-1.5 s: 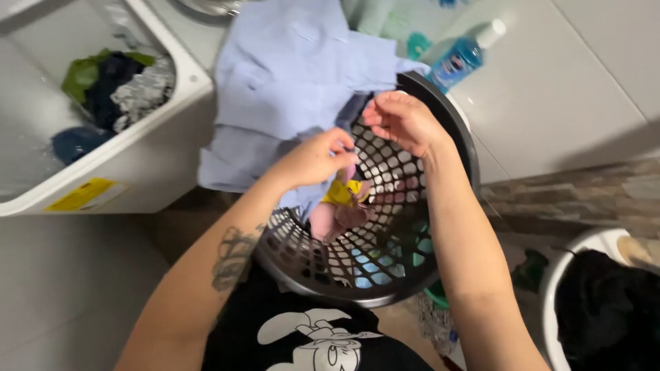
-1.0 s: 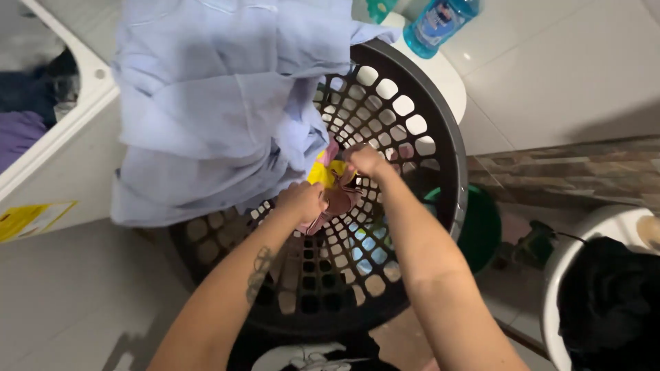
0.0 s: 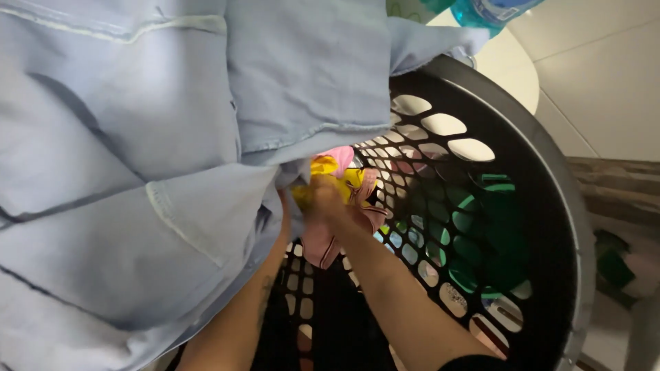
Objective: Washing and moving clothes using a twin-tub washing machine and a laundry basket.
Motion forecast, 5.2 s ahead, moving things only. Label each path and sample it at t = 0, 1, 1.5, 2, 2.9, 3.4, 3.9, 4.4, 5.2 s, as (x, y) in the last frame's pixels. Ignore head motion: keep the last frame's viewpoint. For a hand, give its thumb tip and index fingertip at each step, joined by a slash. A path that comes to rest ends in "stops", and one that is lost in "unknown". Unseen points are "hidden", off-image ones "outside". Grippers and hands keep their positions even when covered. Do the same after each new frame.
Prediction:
yellow garment: (328, 177) (342, 195) (363, 253) hidden outside (15, 169) outside stops
pink garment with black trim: (339, 157) (326, 187) (318, 205) (285, 251) outside (27, 224) outside outside outside
left hand: (322, 223)/(321, 211) (308, 243)/(307, 227) (311, 270)/(292, 228) (271, 359)/(273, 311) unknown
right hand: (326, 178)/(327, 167) (352, 182)/(346, 161) (405, 225)/(384, 199) unknown

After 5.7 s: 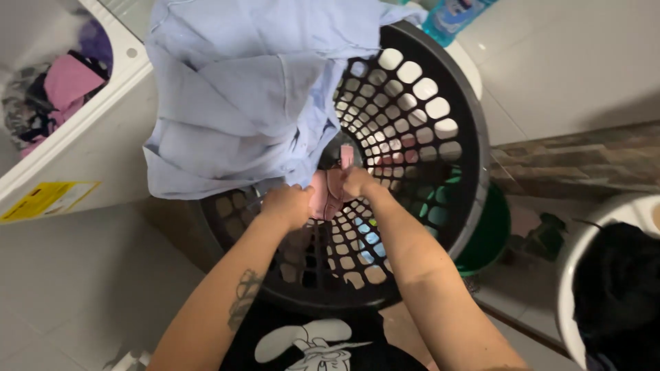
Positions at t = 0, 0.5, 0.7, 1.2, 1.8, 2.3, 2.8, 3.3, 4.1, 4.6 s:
pink bra with striped band: (329, 193) (338, 182) (337, 183) (332, 179) (337, 184) (291, 163) (127, 144) outside outside (46, 114)
left hand: (311, 209)/(309, 196) (306, 196)/(306, 191) (306, 197)/(306, 187) (299, 195)/(300, 188) (340, 178)/(338, 172) (225, 153)/(245, 136) outside outside outside (9, 134)/outside
right hand: (342, 181)/(342, 176) (314, 224)/(322, 223) (312, 215)/(325, 208) (322, 171)/(325, 176) (348, 165)/(334, 148) (321, 191)/(314, 171) (232, 146)/(229, 152) (38, 89)/(27, 63) (21, 68)/(17, 54) (52, 79)/(51, 58)

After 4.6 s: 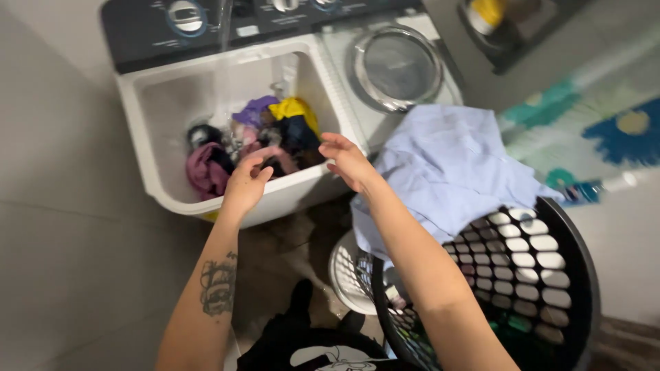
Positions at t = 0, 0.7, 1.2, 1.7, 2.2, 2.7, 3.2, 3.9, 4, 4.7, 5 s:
light blue shirt: (443, 175) (430, 186) (435, 192) (511, 177) (615, 252) outside outside outside outside outside outside
left hand: (270, 168)/(258, 158) (375, 191)/(362, 204) (429, 197)/(406, 177) (509, 171)/(513, 166) (542, 312)/(555, 215) (526, 268)/(529, 289) outside outside outside outside outside/(483, 365)
right hand: (323, 150)/(321, 136) (493, 173)/(538, 171) (467, 203)/(463, 190) (516, 228)/(515, 196) outside outside outside outside outside outside outside

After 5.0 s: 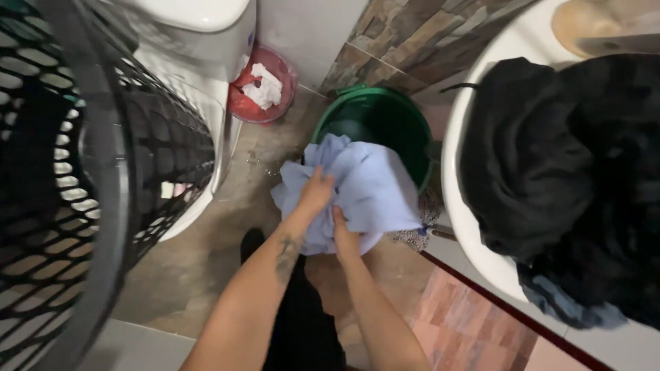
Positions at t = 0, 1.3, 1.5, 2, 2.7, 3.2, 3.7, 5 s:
light blue shirt: (351, 194) (323, 181) stops
small white socks: (172, 190) (172, 190) (172, 190) (172, 190) (171, 179) (50, 114) outside outside
left hand: (331, 173)/(319, 165) (18, 297)/(85, 252) outside (25, 167)/(38, 154) (111, 206)/(105, 186) (30, 129)/(39, 131) outside outside/(523, 368)
right hand: (337, 208)/(346, 202) (57, 44)/(62, 19) outside (120, 136)/(126, 122) (186, 193)/(182, 186) (96, 131)/(87, 129) outside outside/(530, 358)

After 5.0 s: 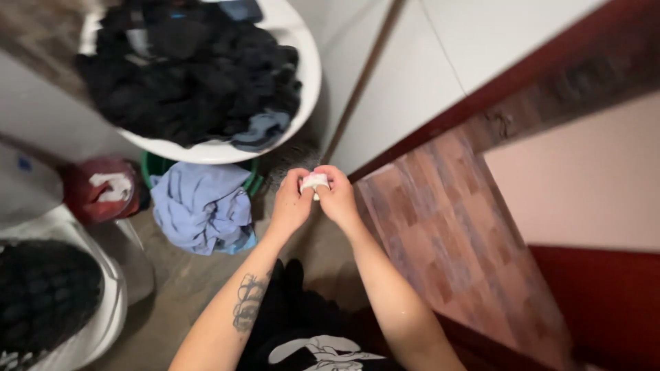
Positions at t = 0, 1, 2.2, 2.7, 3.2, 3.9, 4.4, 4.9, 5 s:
small white socks: (315, 183) (462, 177) (494, 115) (491, 74) (471, 56) hidden hidden hidden hidden
wrapped toilet paper pack: hidden (445, 39) (445, 39) (445, 39) (445, 39) (440, 35) (440, 36) (424, 15) (414, 10)
left hand: (310, 191)/(304, 178) (468, 184)/(460, 171) (484, 117)/(484, 118) (482, 82)/(478, 81) (463, 73)/(462, 74) (450, 59)/(443, 59) (446, 61)/(441, 62) (437, 60)/(428, 55) (434, 64)/(426, 56)
right hand: (319, 184)/(317, 170) (472, 178)/(463, 174) (505, 110)/(499, 110) (497, 81)/(497, 79) (479, 56)/(478, 55) (452, 41)/(459, 27) (451, 42)/(453, 27) (443, 5)/outside outside

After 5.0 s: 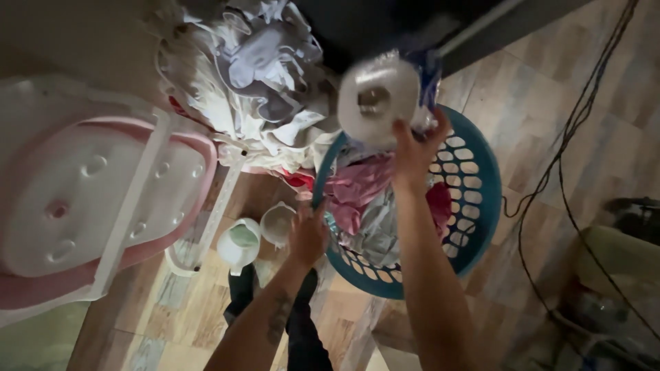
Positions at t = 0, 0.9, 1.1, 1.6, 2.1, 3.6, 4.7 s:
wrapped toilet paper pack: (387, 98) (324, 95) (324, 95) (324, 95) hidden hidden hidden
teal laundry basket: (405, 201) (411, 202) (414, 206) (411, 283) outside outside outside
left hand: (323, 225)/(321, 199) (350, 255)/(344, 246) (359, 276)/(352, 264) (362, 338)/(356, 331) outside outside outside
right hand: (397, 120)/(434, 107) (350, 260)/(347, 256) (358, 291)/(354, 275) (352, 368)/(357, 335) outside outside outside

